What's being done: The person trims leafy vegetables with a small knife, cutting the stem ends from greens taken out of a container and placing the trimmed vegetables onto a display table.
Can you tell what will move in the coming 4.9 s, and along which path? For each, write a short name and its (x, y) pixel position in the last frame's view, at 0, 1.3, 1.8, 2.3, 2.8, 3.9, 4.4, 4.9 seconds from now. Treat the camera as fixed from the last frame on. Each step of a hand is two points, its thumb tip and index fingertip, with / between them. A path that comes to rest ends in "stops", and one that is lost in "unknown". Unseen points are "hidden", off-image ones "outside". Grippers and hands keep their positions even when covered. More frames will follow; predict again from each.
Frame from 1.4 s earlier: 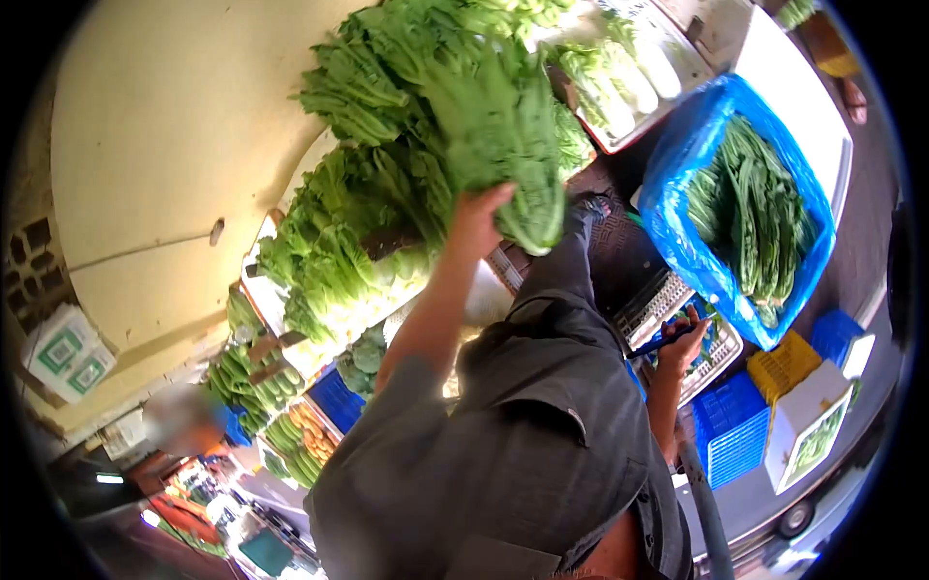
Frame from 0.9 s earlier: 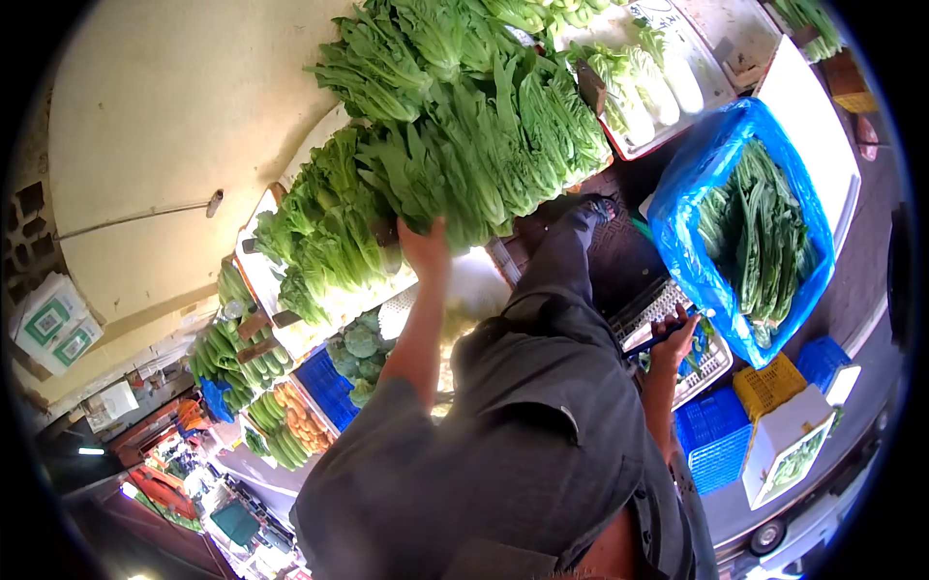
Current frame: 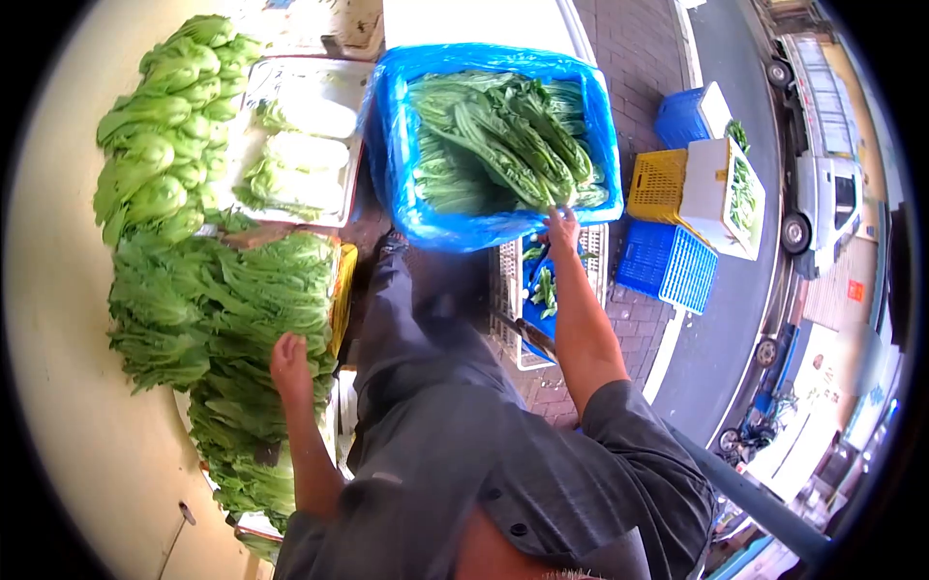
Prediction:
small blue-handled knife: hidden (542, 376) (564, 365) (585, 354) (607, 342) (622, 320) (632, 315) (589, 324)
long-leaf lettuce head: (508, 157) (511, 200) (552, 224) (572, 226) (616, 229) (671, 216) (646, 211) (584, 197)
left hand: (300, 340)/(289, 333) (559, 205)/(567, 208) (602, 234)/(613, 239) (628, 236)/(626, 253) (653, 259)/(651, 272) (671, 227)/(644, 212) (645, 244)/(645, 238) (592, 231)/(587, 213)
right hand: (552, 206)/(558, 205) (562, 343)/(543, 337) (604, 311)/(637, 289) (628, 304)/(642, 286) (654, 317)/(655, 301) (669, 312)/(660, 301) (625, 301)/(634, 301) (631, 308)/(623, 306)

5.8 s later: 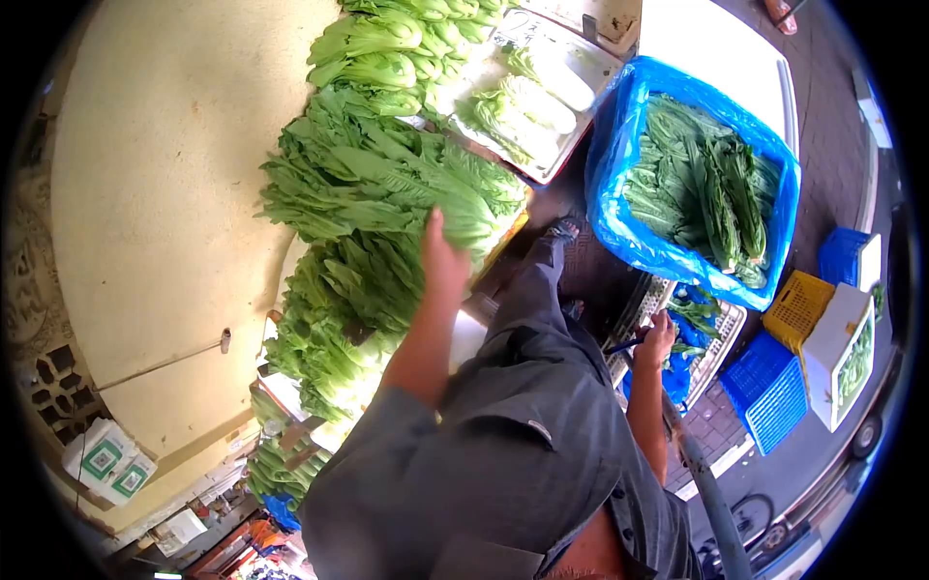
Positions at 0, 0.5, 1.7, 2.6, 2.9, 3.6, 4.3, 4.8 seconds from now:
small blue-handled knife: (627, 344) (607, 327) (548, 258) (763, 252) (729, 299) hidden hidden (644, 365)
long-leaf lettuce head: (414, 188) (448, 166) (458, 158) (509, 151) hidden hidden hidden hidden
long-leaf lettuce head: (718, 210) (718, 210) (718, 210) (718, 210) (754, 205) (733, 256) (742, 268) (722, 196)
left hand: (449, 215)/(443, 203) (473, 166)/(465, 180) (480, 166)/(465, 183) (574, 192)/(569, 191) (725, 236)/(715, 226) (757, 269)/(758, 281) (760, 300)/(752, 304) (741, 228)/(735, 221)
right hand: (664, 312)/(659, 310) (619, 273)/(618, 272) (528, 214)/(533, 208) (757, 245)/(765, 250) (761, 267)/(750, 267) (732, 324)/(757, 331) (739, 360)/(751, 352) (689, 365)/(680, 350)

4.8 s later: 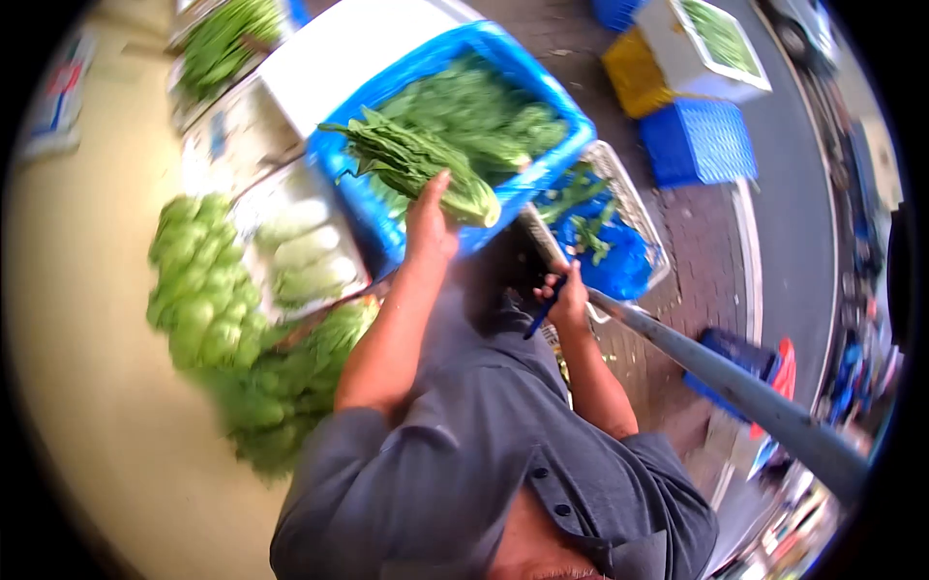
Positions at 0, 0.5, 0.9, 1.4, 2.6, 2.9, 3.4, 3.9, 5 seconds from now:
small blue-handled knife: (546, 307) (527, 302) (535, 313) (531, 262) hidden hidden (577, 270) (611, 215) (557, 264)
long-leaf lettuce head: (421, 164) (310, 386) (330, 372) (330, 372) hidden hidden hidden hidden hidden
long-leaf lettuce head: (479, 145) (479, 145) (479, 145) (479, 145) (511, 149) (524, 154) (556, 149) (564, 134) (437, 177)
left hand: (440, 174)/(443, 166) (328, 384)/(340, 391) (321, 359)/(334, 376) (324, 380)/(332, 385) (505, 142)/(527, 146) (524, 146)/(548, 156) (578, 140)/(588, 154) (601, 139)/(599, 150) (453, 209)/(455, 197)
right hand: (577, 261)/(558, 263) (526, 250)/(516, 258) (534, 261)/(525, 272) (533, 206)/(536, 202) (547, 219)/(567, 191) (550, 217)/(580, 185) (601, 211)/(604, 191) (599, 206)/(624, 188) (599, 234)/(585, 233)

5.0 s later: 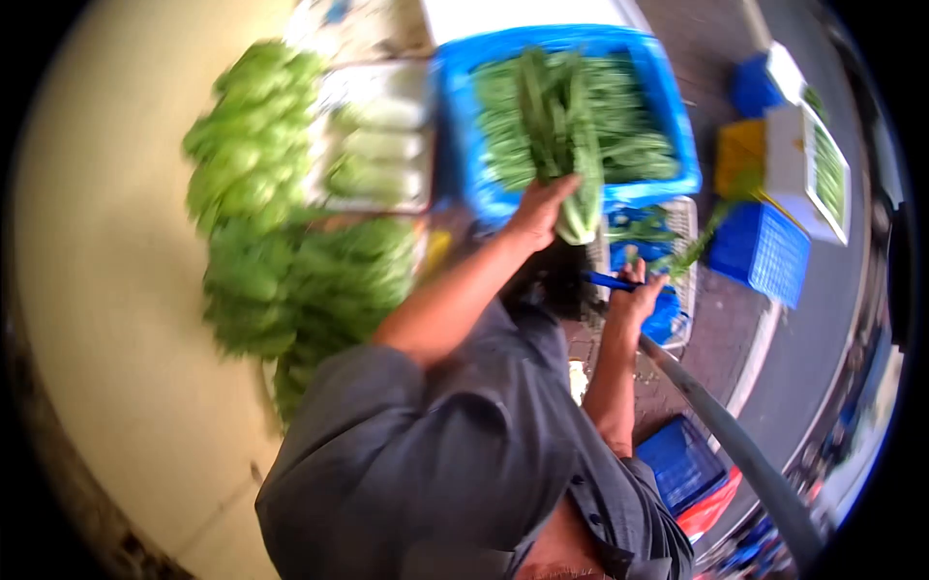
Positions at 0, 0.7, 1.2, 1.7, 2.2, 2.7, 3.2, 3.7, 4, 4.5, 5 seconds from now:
small blue-handled knife: (615, 283) (555, 290) (568, 256) (622, 231) (665, 211) (659, 199) (646, 205) hidden hidden hidden (659, 322)
long-leaf lettuce head: (563, 145) (333, 299) (353, 284) hidden hidden hidden hidden hidden hidden hidden hidden
long-leaf lettuce head: hidden hidden hidden (614, 171) (610, 158) (611, 151) (593, 83) (620, 156) (640, 185) (646, 201) (653, 193)
long-leaf lettuce head: hidden hidden hidden (631, 154) (648, 153) (644, 151) (623, 151) (583, 141) stops
loose lettuce leaf: (704, 235) (610, 249) hidden hidden hidden hidden hidden hidden hidden hidden hidden
left hand: (577, 181)/(579, 172) (349, 318)/(351, 313) (346, 296)/(351, 309) (437, 213)/(433, 202) (638, 148)/(627, 132) (628, 142)/(623, 132) (569, 86)/(564, 75) (591, 149)/(591, 134) (617, 188)/(617, 171) (621, 204)/(622, 187) (627, 184)/(631, 176)
right hand: (667, 277)/(652, 269) (572, 242)/(564, 247) (594, 206)/(592, 210) (674, 164)/(679, 166) (673, 167)/(682, 171) (670, 157)/(676, 163) (674, 159)/(675, 171) (680, 200)/(679, 186) (677, 231)/(703, 216) (683, 257)/(701, 238) (709, 262)/(706, 241)

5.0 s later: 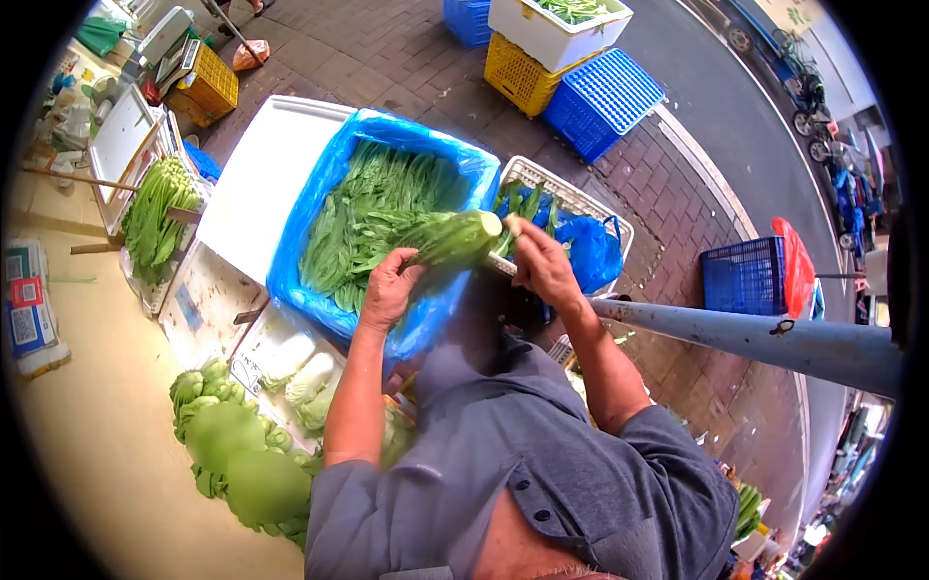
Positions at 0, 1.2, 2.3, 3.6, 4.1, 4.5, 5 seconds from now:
small blue-handled knife: (547, 307) (441, 417) (496, 280) hidden (530, 312) (541, 304) (527, 294)
long-leaf lettuce head: (450, 239) (363, 462) (410, 507) hidden hidden hidden hidden
long-leaf lettuce head: (403, 233) (403, 233) (403, 233) (418, 267) (435, 242) (455, 210) (407, 222)
left hand: (423, 266)/(422, 254) (382, 468)/(362, 454) (412, 525)/(411, 532) (417, 255)/(441, 243) (438, 230)/(455, 224) (476, 204)/(486, 205) (420, 244)/(413, 231)
right hand: (526, 232)/(513, 217) (446, 441)/(406, 418) (458, 236)/(469, 222) (477, 279)/(483, 239) (511, 249)/(504, 226) (540, 235)/(536, 218) (550, 237)/(537, 237)

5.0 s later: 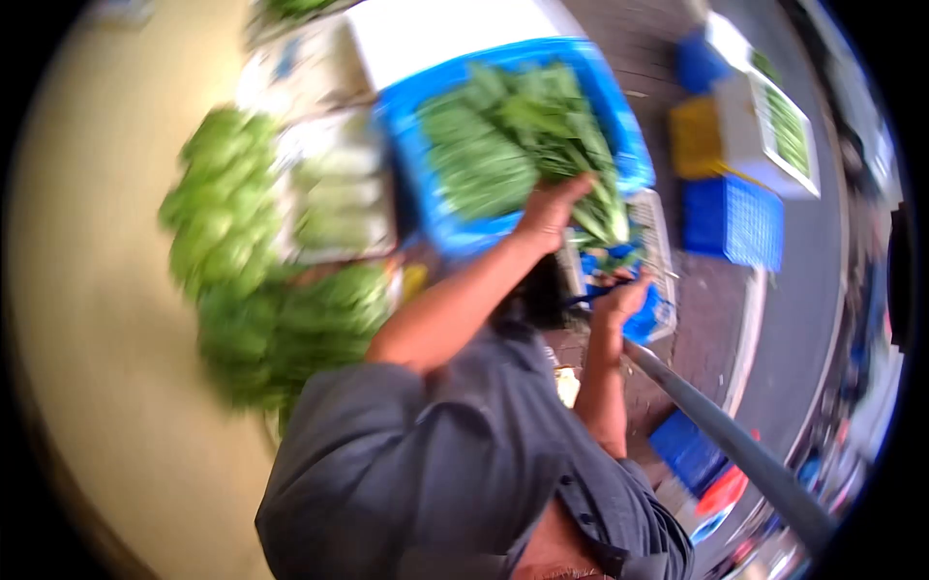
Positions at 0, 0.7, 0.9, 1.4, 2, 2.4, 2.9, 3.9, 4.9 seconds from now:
small blue-handled knife: (592, 294) (525, 290) (525, 296) (535, 265) (491, 254) (474, 208) (445, 174) (562, 178) hidden
long-leaf lettuce head: (573, 152) (278, 336) (298, 302) (318, 292) hidden hidden hidden hidden hidden
long-leaf lettuce head: hidden hidden hidden hidden (458, 102) (459, 105) (460, 105) (472, 163) (567, 185)
long-leaf lettuce head: hidden hidden hidden hidden hidden (472, 130) (484, 125) (521, 161) (572, 143)
left hand: (587, 178)/(582, 164) (308, 318)/(316, 330) (326, 286)/(320, 304) (380, 295)/(376, 290) (448, 114)/(433, 109) (442, 113)/(427, 111) (441, 117)/(427, 108) (466, 175)/(472, 184) (570, 197)/(585, 214)
right hand: (650, 272)/(638, 262) (532, 232)/(524, 237) (531, 235)/(523, 242) (541, 206)/(538, 213) (490, 202)/(488, 208) (468, 163)/(468, 167) (456, 131)/(459, 138) (549, 171)/(559, 179) (584, 250)/(611, 222)

